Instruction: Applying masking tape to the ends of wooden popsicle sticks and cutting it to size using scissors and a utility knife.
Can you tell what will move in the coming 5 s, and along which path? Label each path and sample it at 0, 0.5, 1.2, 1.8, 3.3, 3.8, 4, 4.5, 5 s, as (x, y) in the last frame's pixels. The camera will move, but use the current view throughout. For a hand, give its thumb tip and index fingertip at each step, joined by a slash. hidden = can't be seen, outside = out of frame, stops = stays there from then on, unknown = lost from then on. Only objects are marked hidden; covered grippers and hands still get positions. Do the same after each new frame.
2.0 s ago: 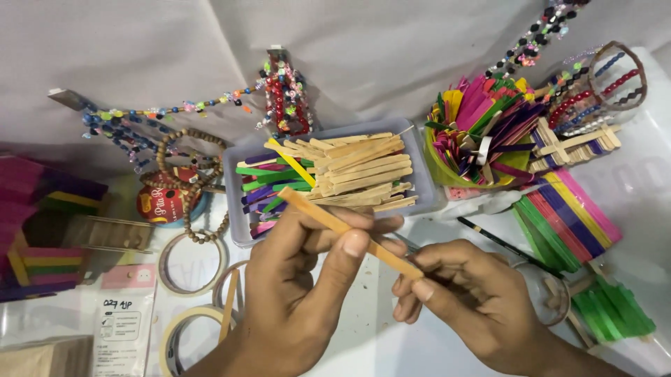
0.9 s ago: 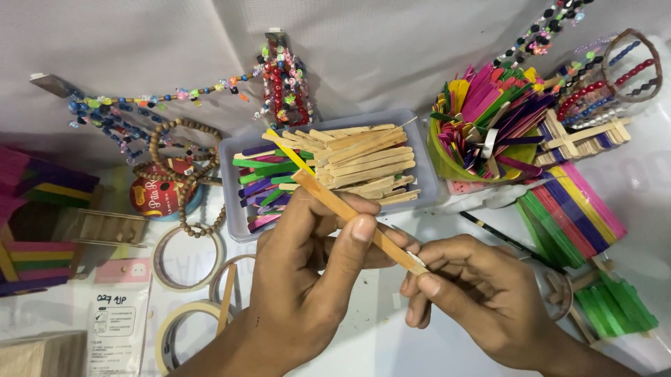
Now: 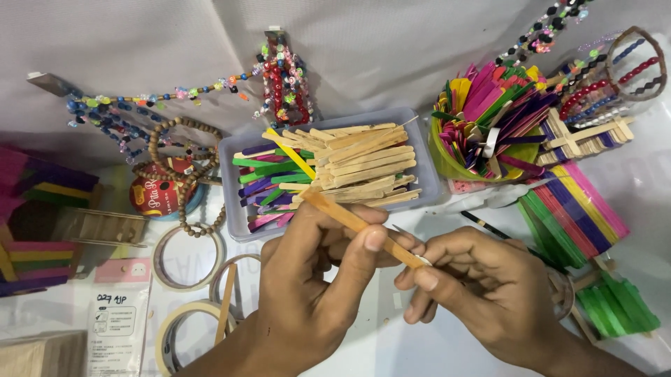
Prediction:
chain of taped wooden popsicle sticks: (366, 229) (397, 218) (388, 211) (372, 196) (278, 190) (325, 193) (325, 185) (376, 250) (378, 285)
orange-brown wooden popsicle stick: hidden hidden hidden hidden hidden (497, 336) (508, 328) (512, 272) (445, 215)
left hand: (370, 237)/(374, 221) (417, 257)/(426, 245) (413, 255)/(399, 261) (409, 247)/(407, 244) (265, 183)/(261, 178) (292, 203)/(300, 186) (297, 188)/(298, 162) (353, 223)/(377, 184) (356, 253)/(355, 188)
right hand: (422, 275)/(417, 268) (439, 263)/(446, 249) (426, 260)/(433, 244) (429, 250)/(425, 232) (429, 274)/(416, 257) (456, 295)/(435, 292) (463, 301)/(437, 291) (475, 286)/(456, 282) (458, 252)/(436, 223)

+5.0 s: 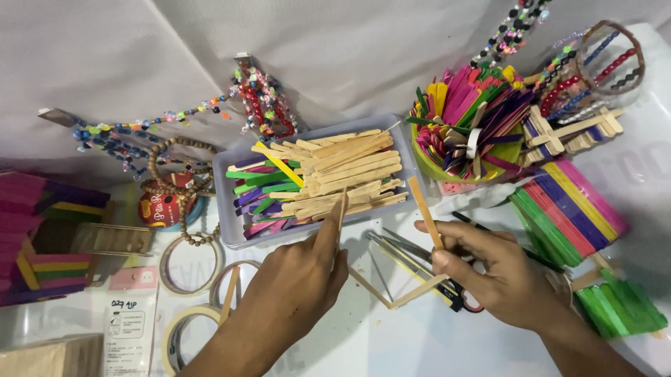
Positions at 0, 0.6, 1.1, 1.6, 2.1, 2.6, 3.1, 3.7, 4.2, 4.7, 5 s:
chain of taped wooden popsicle sticks: (369, 288) (368, 303) (360, 308) (327, 270) (304, 278) (310, 264) stops
orange-brown wooden popsicle stick: (427, 218) (426, 250) (435, 253) (389, 273) (380, 264) stops
plain wooden popsicle stick: (229, 296) (229, 296) (229, 296) (229, 296) (229, 296) (229, 296) (229, 296) (215, 323) (425, 348) stops
cream masking tape roll: (193, 340) (193, 340) (193, 340) (193, 340) (193, 340) (193, 340) (193, 340) (203, 340) (381, 288) (416, 248) (416, 261)
left hand: (342, 258)/(339, 195) (324, 272)/(354, 210) (344, 267)/(356, 203) (301, 241)/(286, 173) (253, 293)/(195, 251) (305, 348)/(291, 335) (373, 313)/(374, 313) (226, 375)/(224, 356) (355, 310)/(371, 282) (380, 257)/(388, 243) (386, 270)/(396, 247)
right hand: (439, 255)/(420, 226) (435, 273)/(413, 262) (431, 280)/(427, 279) (406, 288)/(393, 259) (397, 318)/(381, 310) (418, 317)/(399, 315) (416, 320)/(416, 327) (406, 304)/(438, 305) (409, 332)/(415, 286) (445, 278)/(454, 256) (437, 299)/(454, 274)

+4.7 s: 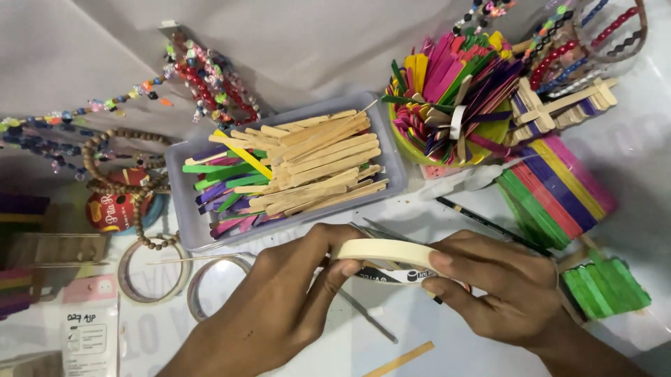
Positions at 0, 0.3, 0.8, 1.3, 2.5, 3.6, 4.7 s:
cream masking tape roll: (388, 261) (387, 279) (381, 256) (376, 256) (372, 287) (374, 313) (344, 302)
left hand: (351, 265)/(361, 246) (358, 280)/(370, 252) (341, 249)/(347, 229) (347, 251)/(355, 227) (360, 264)/(381, 216) (378, 291)/(367, 278) (373, 250)/(376, 244)
right hand: (426, 277)/(436, 254) (418, 301)/(435, 275) (418, 287)/(438, 261) (416, 283)/(428, 254) (393, 339)/(400, 276) (397, 302)/(417, 291) (416, 268)/(410, 248)

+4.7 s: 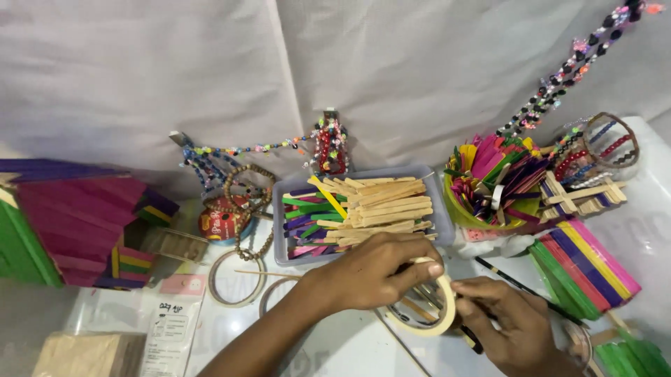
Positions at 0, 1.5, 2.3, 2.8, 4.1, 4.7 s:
cream masking tape roll: (421, 298) (408, 294) (448, 299) (448, 301) (389, 342) (307, 352)
left hand: (440, 270)/(436, 272) (430, 255)/(412, 270) (468, 315)/(438, 306) (455, 320)/(450, 293) (400, 364)/(373, 350) (415, 357)/(414, 327)
right hand: (463, 304)/(458, 287) (461, 305)/(453, 295) (475, 305)/(484, 285) (461, 313)/(462, 294) (468, 342)/(481, 323) (442, 332)/(445, 337)

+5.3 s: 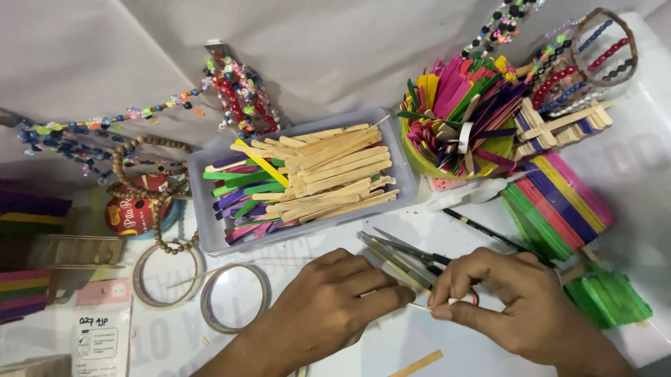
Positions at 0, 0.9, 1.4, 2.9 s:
chain of taped wooden popsicle sticks: (411, 305) (291, 267) (289, 266) (277, 260)
left hand: (383, 289)/(406, 296) (390, 298)/(400, 302) (386, 292)/(403, 297) (403, 289)/(393, 286)
right hand: (436, 312)/(463, 297) (454, 235)/(456, 240) (455, 250)/(449, 241) (435, 274)/(432, 263)

